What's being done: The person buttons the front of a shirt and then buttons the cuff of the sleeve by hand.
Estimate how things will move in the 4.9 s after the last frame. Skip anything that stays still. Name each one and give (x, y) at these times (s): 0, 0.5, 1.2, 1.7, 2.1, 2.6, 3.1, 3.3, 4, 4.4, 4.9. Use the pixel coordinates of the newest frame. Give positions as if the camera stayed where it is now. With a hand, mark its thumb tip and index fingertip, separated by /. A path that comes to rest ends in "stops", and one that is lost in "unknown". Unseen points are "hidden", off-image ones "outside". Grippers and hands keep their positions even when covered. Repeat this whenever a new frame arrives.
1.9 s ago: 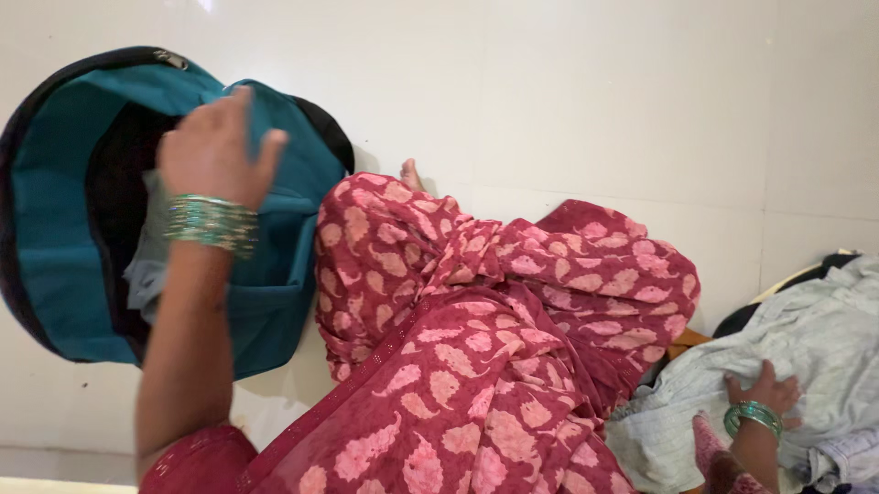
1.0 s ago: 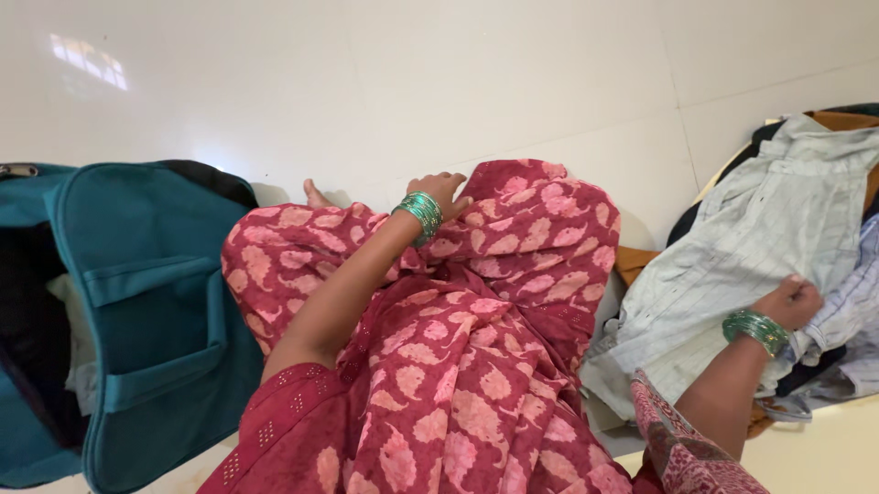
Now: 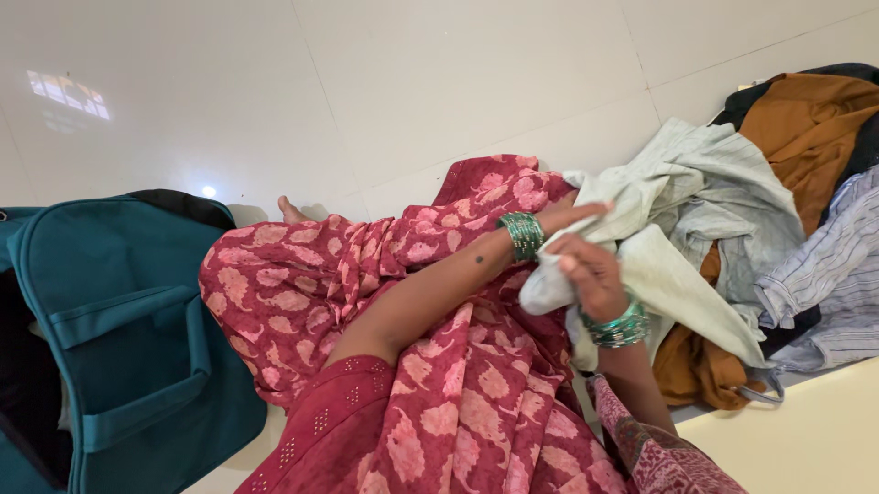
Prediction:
pale green striped button shirt: (673, 233) (610, 238) (469, 205) (439, 202) (425, 177) (347, 180) (362, 136) (369, 140) (383, 153) (386, 156) (453, 125)
left hand: (610, 207)/(598, 188) (523, 116)/(535, 107) (243, 58)/(244, 65) (187, 61)/(188, 84) (98, 51)/(107, 70) (69, 134)/(17, 96) (410, 185)/(399, 140) (435, 203)/(429, 156) (377, 220)/(372, 193) (282, 192)/(285, 167) (241, 155)/(239, 130)
right hand: (575, 257)/(562, 253) (631, 252)/(639, 240) (585, 286)/(607, 233) (580, 200)/(596, 164) (669, 49)/(655, 65) (384, 95)/(369, 27) (394, 195)/(420, 117) (434, 186)/(458, 129) (431, 287)/(416, 252) (506, 201)/(475, 164) (703, 110)/(696, 55)

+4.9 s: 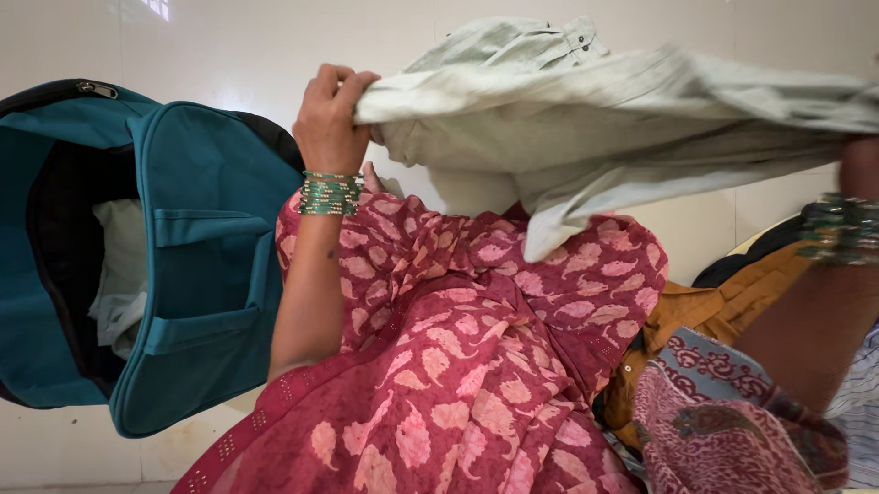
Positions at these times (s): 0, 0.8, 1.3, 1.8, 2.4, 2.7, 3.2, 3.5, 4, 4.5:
pale green striped button shirt: (563, 123) (544, 148) (562, 166) (556, 165) (542, 158) (548, 161) (550, 162) (552, 160) (564, 160) (564, 160)
left hand: (364, 101)/(373, 77) (341, 135)/(304, 83) (359, 211)/(367, 194) (350, 195)/(359, 193) (350, 180)/(345, 156) (363, 194)/(373, 188) (381, 209)/(371, 178) (414, 216)/(413, 177) (467, 235)/(490, 215) (466, 231)/(468, 200)
right hand: (829, 170)/(843, 113) (699, 272)/(701, 232) (556, 199)/(561, 198) (516, 213)/(511, 204) (661, 184)/(647, 183) (657, 211)/(662, 200) (637, 243)/(645, 211) (644, 229)/(656, 219) (490, 239)/(497, 192) (493, 243)/(501, 209)

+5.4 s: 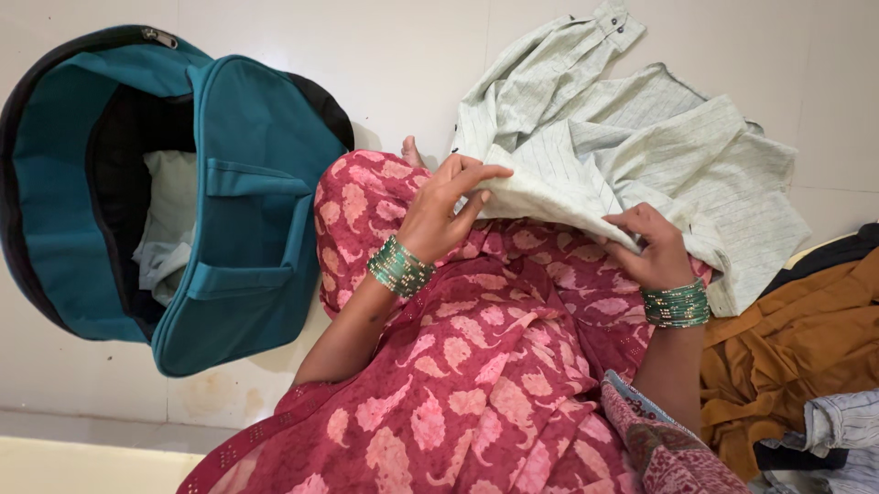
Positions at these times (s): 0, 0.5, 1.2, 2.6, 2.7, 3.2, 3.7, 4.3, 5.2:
pale green striped button shirt: (618, 154) (615, 151) (628, 155) (606, 154) (607, 155) (595, 153) (585, 146) (568, 140) (553, 158)
left hand: (484, 197)/(504, 177) (481, 181)/(493, 153) (527, 211)/(529, 190) (432, 134)/(418, 127) (422, 134)/(409, 127) (395, 127)/(379, 125) (355, 111)/(341, 115) (368, 112)/(351, 110) (489, 250)/(515, 223)
right hand: (603, 242)/(606, 219) (618, 220)/(623, 205) (538, 213)/(543, 195) (588, 203)/(585, 179) (596, 184)/(594, 173) (618, 187)/(617, 174) (653, 202)/(661, 193) (766, 161)/(757, 162) (610, 221)/(625, 201)

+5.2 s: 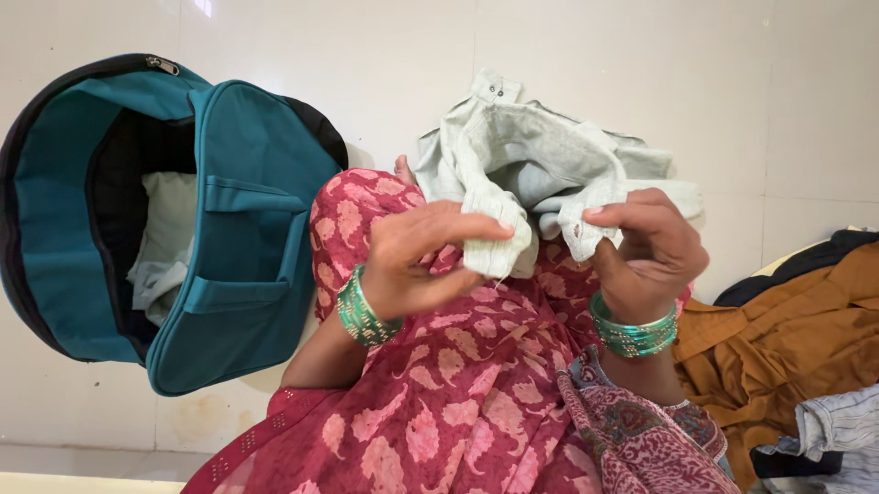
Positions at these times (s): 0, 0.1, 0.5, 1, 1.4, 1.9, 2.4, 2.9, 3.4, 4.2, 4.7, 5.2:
left hand: (478, 258)/(502, 231) (490, 241)/(504, 213) (559, 232)/(561, 210) (550, 216)/(554, 192) (566, 211)/(573, 190) (553, 223)/(573, 202) (544, 229)/(556, 212) (543, 224)/(549, 211) (538, 231)/(550, 219) (538, 223)/(538, 205) (541, 216)/(541, 170) (541, 220)/(536, 170)
right hand: (592, 230)/(605, 211) (580, 228)/(594, 214) (592, 224)/(602, 206) (601, 235)/(610, 222) (615, 224)/(606, 210) (593, 222)/(586, 208) (575, 229)/(569, 221) (559, 234)/(560, 225) (559, 235)/(564, 225) (553, 224)/(560, 216) (555, 220)/(559, 211) (563, 223)/(570, 187)

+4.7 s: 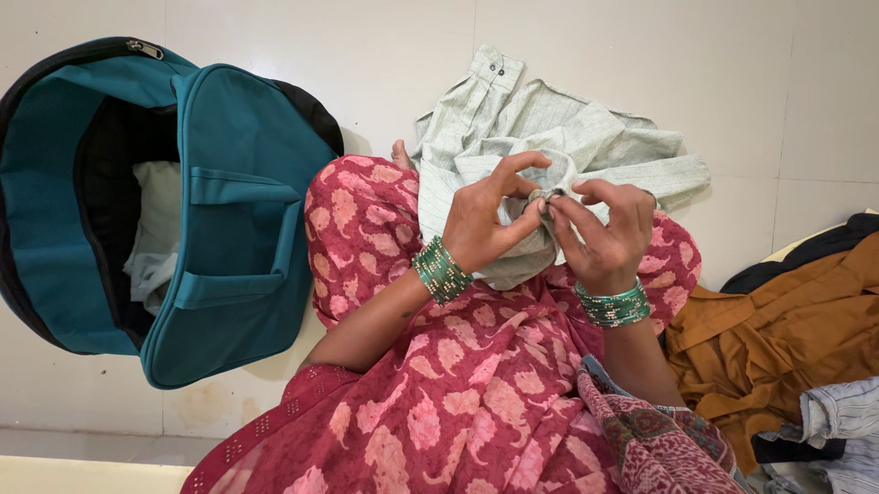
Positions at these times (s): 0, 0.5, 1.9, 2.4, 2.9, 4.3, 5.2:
left hand: (541, 203)/(541, 155) (541, 207)/(536, 155) (543, 209)/(537, 168) (544, 201)/(529, 165) (546, 196)/(527, 156) (550, 179)/(533, 139) (542, 155)/(523, 118)
right hand: (555, 207)/(559, 198) (563, 210)/(571, 172) (552, 200)/(563, 181) (551, 207)/(563, 198) (554, 205)/(559, 210) (557, 189)/(566, 182) (553, 194)/(567, 175)

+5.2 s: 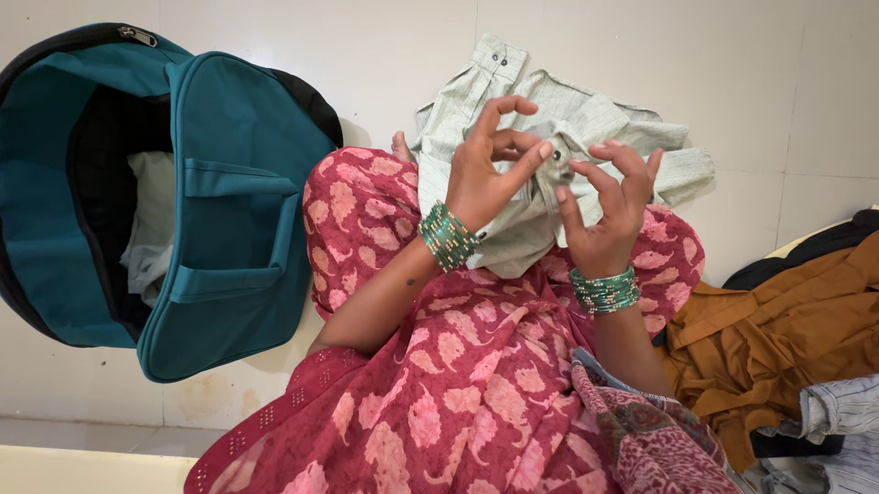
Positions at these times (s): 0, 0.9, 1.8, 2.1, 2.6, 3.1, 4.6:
left hand: (546, 147)/(528, 108) (549, 101)/(526, 65) (546, 186)/(535, 166) (547, 177)/(547, 158) (532, 171)/(537, 153) (540, 177)/(536, 152) (532, 186)/(532, 176)
right hand: (557, 187)/(572, 167) (557, 180)/(574, 169) (590, 165)/(589, 158) (576, 174)/(582, 164) (563, 175)/(570, 171) (556, 175)/(564, 168) (568, 178)/(574, 175)

